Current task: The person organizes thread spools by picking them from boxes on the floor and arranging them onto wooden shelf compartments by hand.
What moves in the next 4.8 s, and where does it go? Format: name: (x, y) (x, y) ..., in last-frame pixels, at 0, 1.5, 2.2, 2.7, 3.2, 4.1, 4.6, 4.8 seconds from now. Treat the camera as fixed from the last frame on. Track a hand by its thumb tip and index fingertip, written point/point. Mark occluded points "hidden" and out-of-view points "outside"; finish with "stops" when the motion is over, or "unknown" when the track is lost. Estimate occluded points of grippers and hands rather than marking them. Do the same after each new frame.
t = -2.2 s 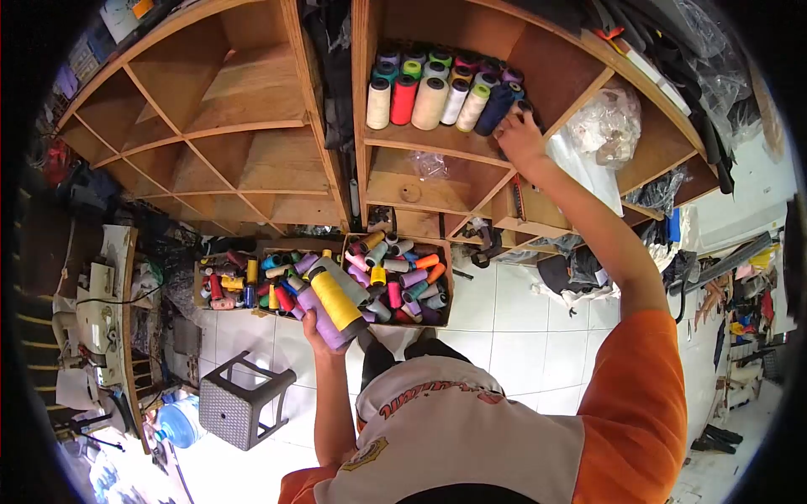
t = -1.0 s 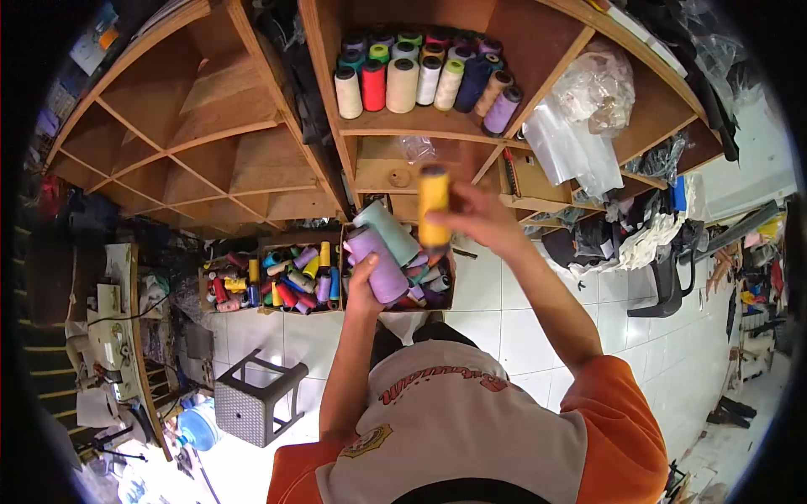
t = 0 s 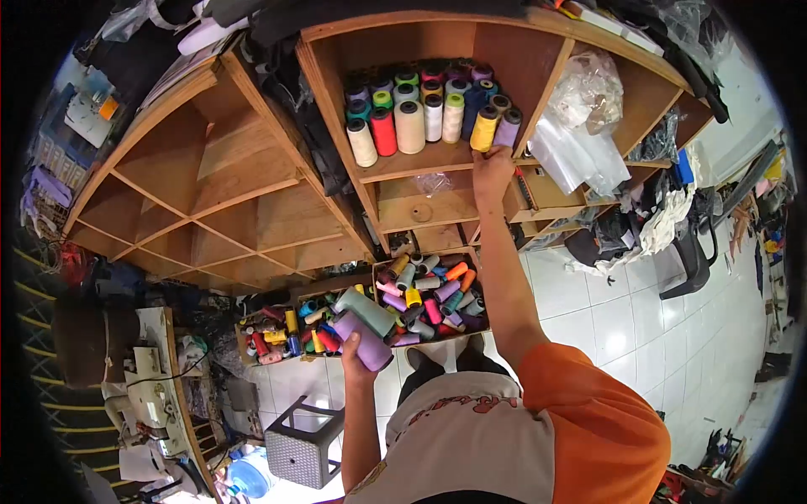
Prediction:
pale grey-blue thread spool: (367, 311) (464, 133) stops
lavender thread spool: (362, 341) (416, 291) (418, 178) (434, 136) stops
left hand: (354, 335)/(361, 309) (421, 274)/(415, 262) (432, 189)/(408, 163) (439, 150)/(418, 133) (430, 173)/(415, 160) (420, 327)/(416, 326) (419, 296)/(403, 293) (422, 300)/(408, 300)
right hand: (477, 153)/(492, 152) (462, 142)/(483, 126) (464, 159)/(481, 145) (512, 244)/(521, 236) (504, 273)/(510, 263) (462, 297)/(467, 299) (443, 290)/(449, 296) (439, 287)/(446, 292)

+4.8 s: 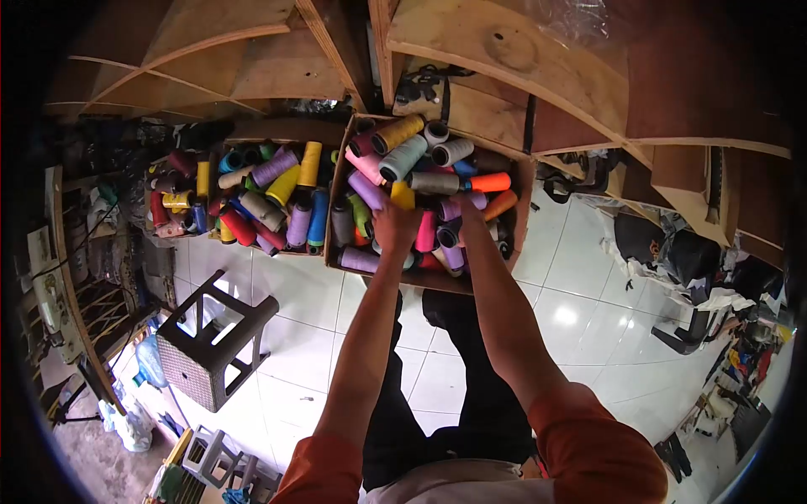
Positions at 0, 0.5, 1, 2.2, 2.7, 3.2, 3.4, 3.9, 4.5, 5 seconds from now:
lavender thread spool: (468, 203) (469, 205) (492, 253) hidden hidden hidden hidden hidden hidden hidden
bright yellow thread spool: (402, 197) (408, 134) (418, 152) hidden hidden hidden hidden hidden hidden hidden
left hand: (416, 213)/(390, 201) (412, 165)/(384, 140) (422, 164)/(402, 117) unknown
right hand: (452, 196)/(457, 205) (454, 200)/(460, 207) (479, 252)/(485, 248) unknown

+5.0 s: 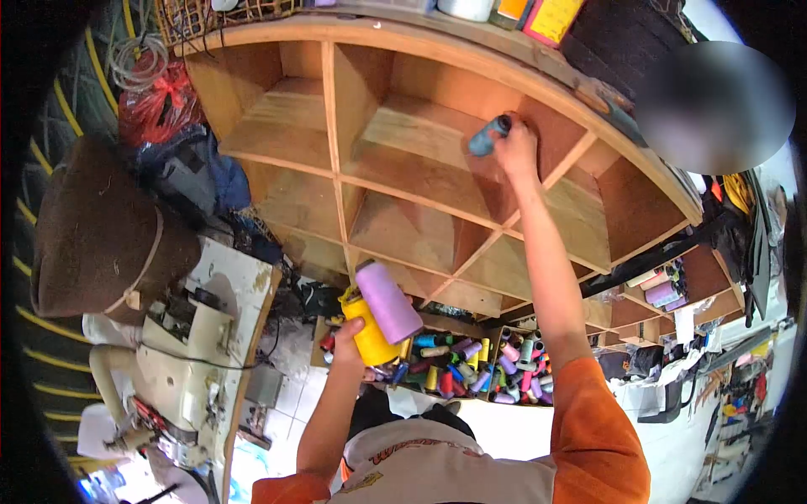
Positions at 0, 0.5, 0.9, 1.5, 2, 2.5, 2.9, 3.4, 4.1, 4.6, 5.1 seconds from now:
teal thread spool: (489, 136) (503, 115) stops
lavender thread spool: (387, 302) (336, 299) (327, 296) (376, 258) (473, 179) (470, 167) (471, 165) (427, 89) (399, 80) stops
bright yellow thread spool: (368, 330) (316, 319) (310, 315) (352, 288) (381, 265) (392, 207) (423, 149) (406, 143) (403, 136) (402, 138) (390, 137)
mustard brown thread spool: hidden hidden hidden hidden (398, 239) (404, 171) (424, 116) (404, 120) (398, 113) (411, 118) (421, 87)
left hand: (359, 323)/(389, 291) (309, 317)/(338, 283) (304, 313)/(326, 279) (352, 280)/(364, 259) (385, 256)/(393, 233) (410, 202)/(398, 168) (439, 154)/(419, 109) (427, 154)/(398, 118) (422, 148)/(389, 112) (423, 144)/(399, 117) (411, 137)/(392, 134)
right hand: (489, 130)/(502, 118) (508, 91)/(517, 78) (507, 92)/(515, 82) (402, 232)/(401, 217) (459, 194)/(476, 175) (456, 183)/(477, 170) (455, 182)/(476, 169) (417, 101)/(424, 93) (410, 106)/(409, 91) (419, 147)/(414, 123) (423, 100)/(432, 87)

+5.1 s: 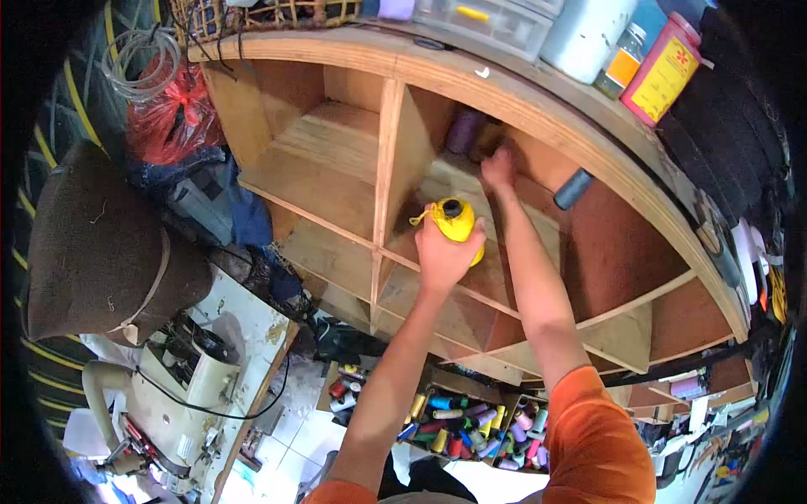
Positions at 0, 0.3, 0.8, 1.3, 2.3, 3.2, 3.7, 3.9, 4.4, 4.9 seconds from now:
teal thread spool: (572, 189) (572, 189) (572, 189) (572, 189) (565, 196) (720, 453) hidden hidden (665, 502) outside
bright yellow thread spool: (456, 224) (458, 222) (478, 220) (514, 152) stops
left hand: (480, 223)/(456, 213) (482, 223)/(456, 212) (498, 230)/(471, 199) (474, 216)/(468, 196) (470, 224)/(466, 200) (650, 484)/(659, 449) outside outside outside/(657, 496) outside
right hand: (485, 157)/(498, 142) (482, 151)/(495, 140) (475, 260)/(479, 225) (499, 159)/(516, 150) (572, 168)/(584, 157) (702, 475)/(729, 441) unknown

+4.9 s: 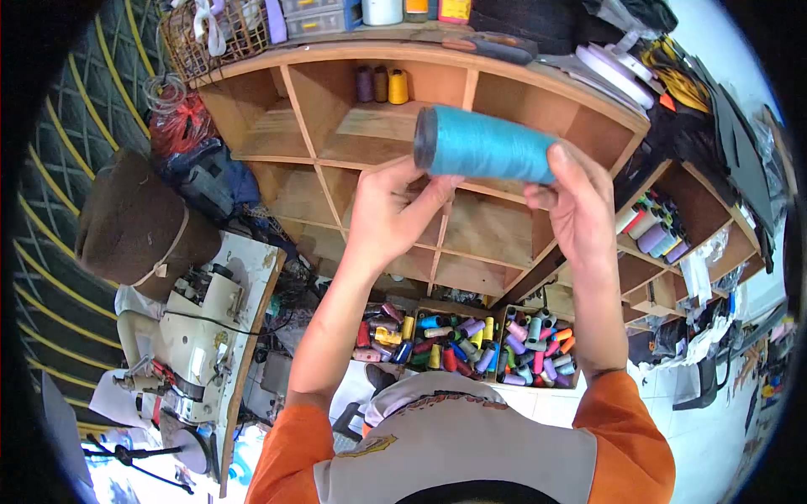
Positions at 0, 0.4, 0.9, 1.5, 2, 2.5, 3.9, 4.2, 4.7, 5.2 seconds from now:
teal thread spool: (487, 146) (477, 152) (444, 197) (396, 99) (420, 84) stops
taupe grey thread spool: hidden hidden hidden hidden hidden hidden (463, 340) (465, 338) (475, 345) (449, 312)
light yellow spool with blue core: hidden hidden hidden hidden hidden hidden (475, 332) (475, 333) (470, 337) (425, 304)
slim golden thread spool: hidden hidden hidden hidden hidden hidden (437, 344) (431, 339) (421, 318) (405, 280)
red thread spool: hidden hidden hidden hidden hidden hidden (445, 351) (440, 346) (448, 351) (411, 318)
left hand: (454, 182)/(455, 175) (392, 152)/(392, 136) (419, 219)/(430, 174) (372, 145)/(366, 141) (369, 151)/(365, 138) (373, 151)/(367, 144) (453, 354)/(429, 343) (450, 348)/(428, 342) (449, 344)/(451, 345) (407, 302)/(433, 287)
right hand: (565, 141)/(530, 142) (536, 155)/(504, 173) (477, 172)/(477, 212) (395, 95)/(414, 91) (413, 70)/(424, 65) (402, 89)/(412, 88) (463, 352)/(471, 332) (467, 351)/(472, 334) (472, 361)/(478, 344) (443, 340)/(442, 311)

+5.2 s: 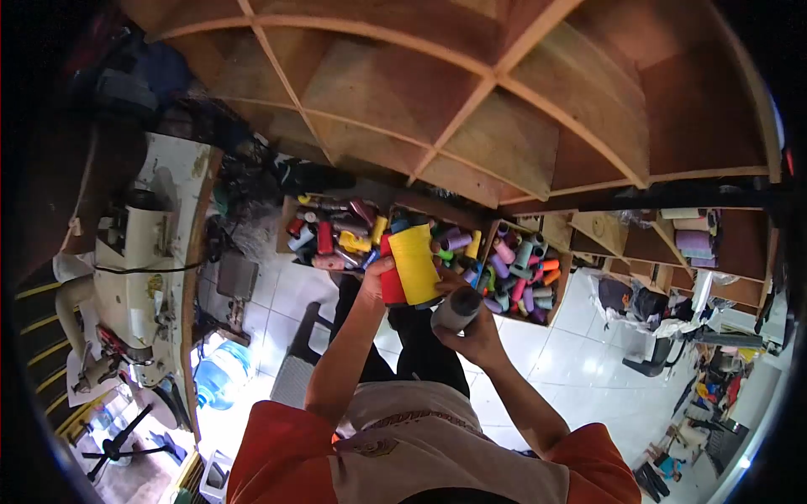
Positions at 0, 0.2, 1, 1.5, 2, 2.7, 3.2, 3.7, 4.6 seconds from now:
taupe grey thread spool: (456, 311) (461, 252) outside outside outside stops
light yellow spool with blue core: (415, 265) (362, 239) (217, 196) (225, 181) (258, 64) outside outside outside outside
slim golden thread spool: (387, 218) (375, 199) hidden hidden (252, 92) (260, 96) (243, 173) (252, 123) outside
red thread spool: (391, 280) (336, 264) (208, 231) (212, 213) (232, 124) (240, 132) (231, 200) (235, 158) (224, 178)
left hand: (388, 261)/(428, 228) (324, 236)/(381, 189) (190, 209)/(233, 162) (199, 192)/(242, 151) (226, 104)/(253, 86) (242, 117)/(267, 85) (233, 187)/(246, 162) (238, 143)/(258, 112) (240, 165)/(233, 149)
right hand: (436, 330)/(441, 288) (426, 281)/(445, 228) outside outside (262, 49)/(291, 32) outside outside outside outside

